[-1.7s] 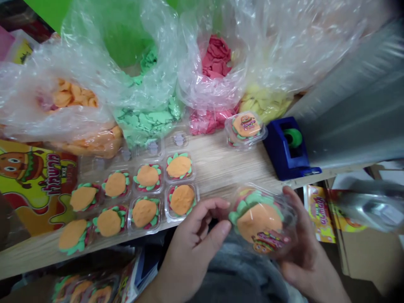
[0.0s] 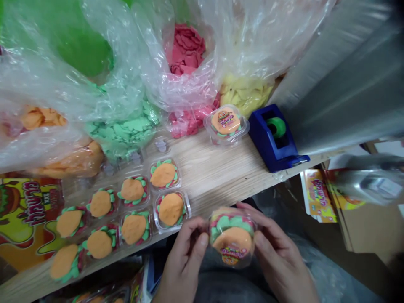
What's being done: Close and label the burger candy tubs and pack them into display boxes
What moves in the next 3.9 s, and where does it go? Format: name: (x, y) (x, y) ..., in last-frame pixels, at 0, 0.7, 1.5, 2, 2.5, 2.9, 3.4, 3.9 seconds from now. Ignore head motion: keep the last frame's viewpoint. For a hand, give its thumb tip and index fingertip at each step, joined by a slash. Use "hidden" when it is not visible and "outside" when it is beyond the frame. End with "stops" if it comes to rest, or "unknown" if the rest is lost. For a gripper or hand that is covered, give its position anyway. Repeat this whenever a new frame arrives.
burger-shaped candy: (232, 237) (223, 271) (219, 282) (220, 275) (228, 290) (233, 288) (236, 281) (232, 282)
clear plastic clamshell tub: (232, 238) (223, 272) (219, 282) (220, 275) (228, 290) (233, 288) (236, 281) (232, 282)
left hand: (205, 234)/(208, 228) (201, 270)/(206, 251) (199, 292)/(208, 281) (212, 276)/(214, 276) (223, 283)/(227, 286) (229, 275)/(233, 285) (228, 269)/(228, 279) (228, 275)/(228, 282)
right hand: (257, 232)/(245, 216) (244, 283)/(232, 260) (239, 293)/(226, 285) (226, 278)/(217, 278) (230, 280)/(229, 290) (236, 276)/(236, 287) (233, 272)/(234, 280) (233, 277)/(236, 285)

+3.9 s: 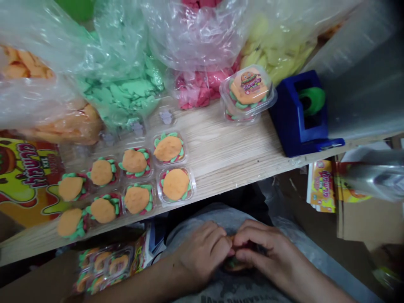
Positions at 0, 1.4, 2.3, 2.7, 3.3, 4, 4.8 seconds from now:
burger-shaped candy: (235, 257) (257, 222) (236, 210) (248, 206) (231, 234) (235, 248) (252, 250)
clear plastic clamshell tub: (235, 257) (260, 220) (237, 209) (248, 206) (232, 234) (235, 248) (254, 250)
left hand: (232, 250)/(229, 256) (279, 273)/(258, 182) (203, 202)/(207, 181) (221, 260)/(213, 204) (213, 235)/(219, 231) (238, 258)/(234, 256) (233, 255)/(239, 255)
right hand: (235, 253)/(238, 260) (285, 189)/(236, 180) (268, 194)/(254, 171) (270, 184)/(250, 170) (244, 235)/(235, 221) (236, 253)/(235, 259) (255, 283)/(243, 227)

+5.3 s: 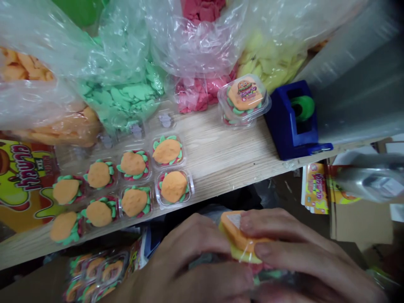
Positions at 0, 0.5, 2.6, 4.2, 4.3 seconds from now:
burger-shaped candy: (246, 246) (245, 236) (282, 181) (311, 205) (321, 204)
clear plastic clamshell tub: (249, 249) (248, 241) (265, 180) (283, 203) (292, 204)
left hand: outside/(255, 284) (229, 250)/(244, 247) (267, 245)/(259, 188) unknown
right hand: outside/(260, 261) (244, 262)/(243, 226) (321, 160)/(285, 156) (353, 192)/(322, 185) (359, 191)/(329, 185)

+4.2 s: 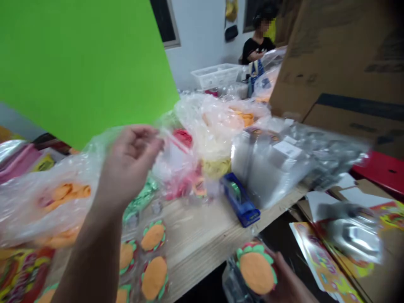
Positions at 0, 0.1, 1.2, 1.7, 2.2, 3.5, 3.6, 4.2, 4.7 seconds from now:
burger-shaped candy: (256, 268) (263, 265) (227, 236) (192, 254) (172, 264) (162, 245) (164, 246) (183, 253) (187, 246)
clear plastic clamshell tub: (249, 275) (258, 276) (248, 236) (237, 213) hidden (180, 148) stops
clear plastic clamshell tub: (180, 167) (188, 219) (184, 222) stops
left hand: (170, 143)/(168, 135) (179, 182)/(181, 180) (186, 250)/(192, 226) (174, 237)/(191, 225) (155, 244)/(171, 237) (158, 240)/(160, 222) (162, 243)/(161, 223) (179, 255)/(181, 236) (184, 247)/(185, 229)
right hand: (275, 247)/(258, 246) (279, 245)/(263, 245) (238, 252)/(237, 219) (233, 237)/(234, 207) unknown

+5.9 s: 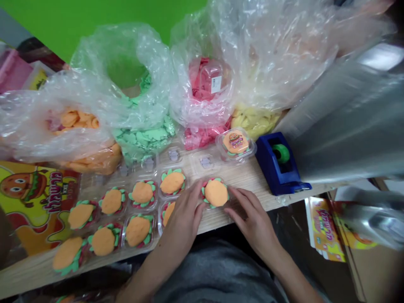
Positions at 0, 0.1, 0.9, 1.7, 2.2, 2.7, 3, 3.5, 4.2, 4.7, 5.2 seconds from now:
clear plastic clamshell tub: (210, 177) (210, 177) (210, 177) (210, 177) (210, 177) (210, 177) (210, 177) (205, 173) (213, 179) (216, 188) (217, 189)
left hand: (203, 206)/(207, 181) (200, 207)/(201, 182) (214, 202)/(207, 179) (164, 146)/(218, 144) (201, 145)/(203, 141) (178, 135)/(184, 128) (203, 150)/(202, 148) (198, 148)/(199, 146) (206, 165)/(212, 153) (221, 205)/(224, 182) (219, 206)/(224, 185)
right hand: (228, 208)/(227, 187) (229, 208)/(227, 188) (222, 207)/(220, 187) (207, 188)/(205, 151) (232, 205)/(225, 188) (247, 131)/(248, 104) (223, 206)/(225, 184) (224, 200)/(223, 182) (228, 197)/(229, 184) (228, 197)/(232, 194) (238, 198)/(235, 194)

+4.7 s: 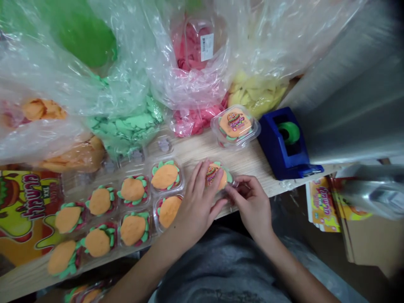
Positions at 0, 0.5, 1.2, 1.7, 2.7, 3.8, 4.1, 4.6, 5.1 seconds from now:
burger-shaped candy: (217, 177) (216, 177) (216, 176) (217, 177) (226, 232) (226, 270) (221, 274) (214, 269) (214, 260)
clear plastic clamshell tub: (215, 178) (217, 179) (220, 177) (220, 177) (233, 247) (224, 280) (218, 287) (209, 285) (209, 274)
left hand: (222, 197)/(224, 171) (219, 197)/(224, 174) (217, 193)/(220, 171) (217, 193)/(214, 163) (192, 230)/(195, 220) (210, 263)/(214, 265) (206, 263)/(211, 266) (197, 273)/(211, 274) (190, 265)/(196, 254)
right hand: (228, 187)/(233, 183) (240, 188)/(237, 183) (230, 187)/(238, 180) (237, 181)/(237, 173) (268, 254)/(264, 235) (239, 263)/(235, 266) (238, 273)/(230, 268) (231, 277)/(227, 273) (225, 262)/(220, 257)

